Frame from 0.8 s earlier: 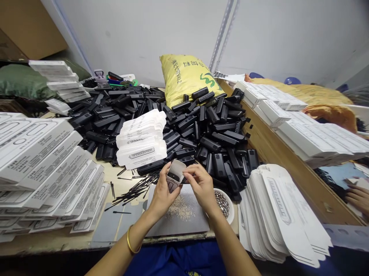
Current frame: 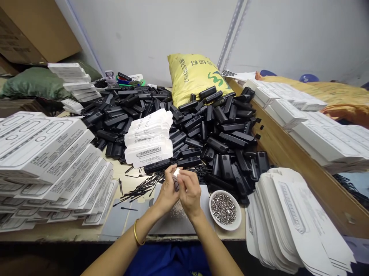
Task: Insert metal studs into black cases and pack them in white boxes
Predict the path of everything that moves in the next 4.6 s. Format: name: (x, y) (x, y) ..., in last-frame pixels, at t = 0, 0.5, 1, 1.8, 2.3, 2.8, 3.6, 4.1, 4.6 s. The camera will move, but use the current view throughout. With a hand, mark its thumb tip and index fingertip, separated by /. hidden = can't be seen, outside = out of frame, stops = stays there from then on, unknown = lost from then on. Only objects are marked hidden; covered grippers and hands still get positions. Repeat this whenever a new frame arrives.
white cardboard box: (177, 178) (124, 141) hidden hidden hidden hidden hidden hidden hidden
black plastic case: (189, 162) (189, 162) (189, 162) (179, 167) (177, 178) (178, 180) (178, 181) (177, 182) (196, 196)
left hand: (184, 184)/(176, 167) (135, 157)/(115, 128) unknown
right hand: (181, 179)/(175, 177) (215, 182)/(211, 177) (222, 202)/(220, 204) (223, 202)/(220, 203) (217, 197)/(214, 195) (197, 189)/(196, 189) (197, 190)/(194, 190) (194, 194)/(193, 192) (216, 191)/(214, 190)

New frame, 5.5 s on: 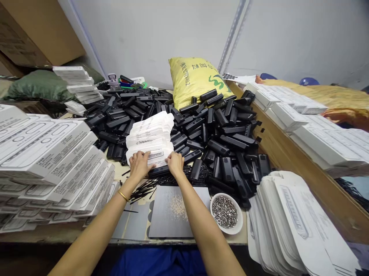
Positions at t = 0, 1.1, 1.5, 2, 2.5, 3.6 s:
black plastic case: (196, 170) (196, 170) (196, 170) (196, 170) (198, 167) (183, 182)
white cardboard box: (151, 157) (183, 225) (180, 227) (190, 205) (173, 188) (188, 180)
left hand: (154, 164)/(152, 153) (187, 195)/(182, 178) (188, 197)/(173, 176) (187, 206)/(182, 180) (173, 195)/(170, 178) (190, 187)/(181, 165)
right hand: (168, 158)/(169, 159) (188, 184)/(186, 185) (187, 179)/(189, 184) (198, 184)/(193, 183) (199, 168)/(196, 162) (212, 163)/(213, 159)

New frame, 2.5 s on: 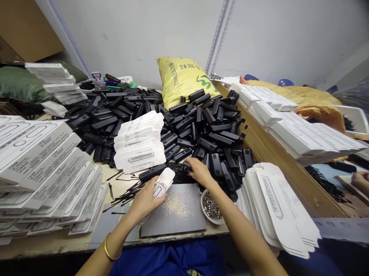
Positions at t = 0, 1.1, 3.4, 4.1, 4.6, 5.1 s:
black plastic case: (188, 165) (173, 179) hidden hidden hidden hidden
white cardboard box: (162, 185) (175, 176) outside hidden hidden hidden
black plastic case: (152, 172) (152, 172) (152, 172) (152, 172) (157, 170) (159, 176)
left hand: (164, 193)/(161, 177) (180, 184)/(171, 163) outside unknown
right hand: (190, 166)/(187, 160) (200, 159)/(201, 155) (200, 185)/(198, 181) (213, 190)/(210, 188) (210, 198)/(208, 200) (196, 188)/(196, 190)

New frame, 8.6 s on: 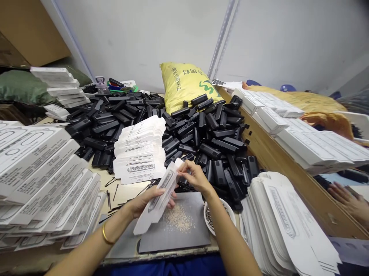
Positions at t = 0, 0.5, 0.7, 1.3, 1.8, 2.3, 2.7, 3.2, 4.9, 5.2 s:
black plastic case: (187, 178) (189, 172) (189, 172) (189, 172) (185, 169) (180, 174) (175, 179) (180, 186) hidden hidden
white cardboard box: (159, 196) (181, 227) (183, 230) (173, 238) (163, 188) (169, 186) (175, 178) (183, 183) hidden hidden
left hand: (166, 190)/(174, 189) (191, 209)/(183, 181) (190, 204)/(179, 183) (181, 200)/(165, 181) (169, 195)/(161, 181) (172, 192)/(167, 178) (182, 188)/(171, 169) (184, 194)/(180, 179) unknown
right hand: (178, 172)/(185, 175) (190, 187)/(185, 189) (190, 187)/(189, 188) (188, 193)/(183, 194) (185, 179)/(179, 177) (185, 173)/(181, 172) (187, 177)/(187, 181) (187, 178)/(189, 170) (214, 208)/(210, 205) (214, 209)/(213, 212)

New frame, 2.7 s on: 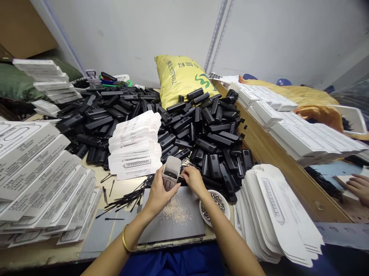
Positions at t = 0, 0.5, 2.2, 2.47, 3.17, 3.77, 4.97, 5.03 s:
black plastic case: (171, 175) (176, 181) hidden hidden hidden hidden hidden hidden
white cardboard box: (171, 173) (177, 177) hidden hidden hidden hidden hidden hidden
black plastic case: hidden hidden (181, 155) (181, 155) (166, 164) (170, 184) (164, 181) (168, 188)
left hand: (177, 183)/(167, 165) (179, 188)/(176, 174) unknown
right hand: (183, 173)/(183, 176) (182, 173)/(184, 166) (209, 202)/(205, 199) (210, 202)/(208, 206) (197, 190)/(196, 187) (188, 191)/(185, 192) (192, 196)/(191, 197) (200, 193)/(198, 193)

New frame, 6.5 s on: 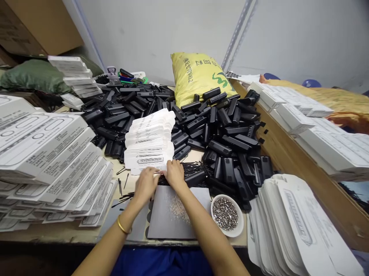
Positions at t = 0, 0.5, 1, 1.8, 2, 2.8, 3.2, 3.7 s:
black plastic case: hidden hidden hidden (194, 174) (191, 175) (186, 171) (183, 175) (180, 181)
white cardboard box: (149, 162) (160, 186) (178, 220) (189, 209) (168, 183) (170, 186) (175, 182) (183, 179)
left hand: (161, 176)/(164, 173) (171, 178)/(178, 181) (185, 186)/(179, 175) (188, 214)/(187, 187) (177, 195)/(169, 180) (174, 189)/(173, 172) (176, 189)/(172, 168) (187, 187)/(175, 167)
right hand: (165, 170)/(167, 166) (179, 166)/(184, 167) (189, 181)/(187, 186) (195, 184)/(192, 185) (187, 181)/(181, 173) (193, 171)/(195, 162) (191, 178)/(191, 180) (202, 169)/(200, 170)

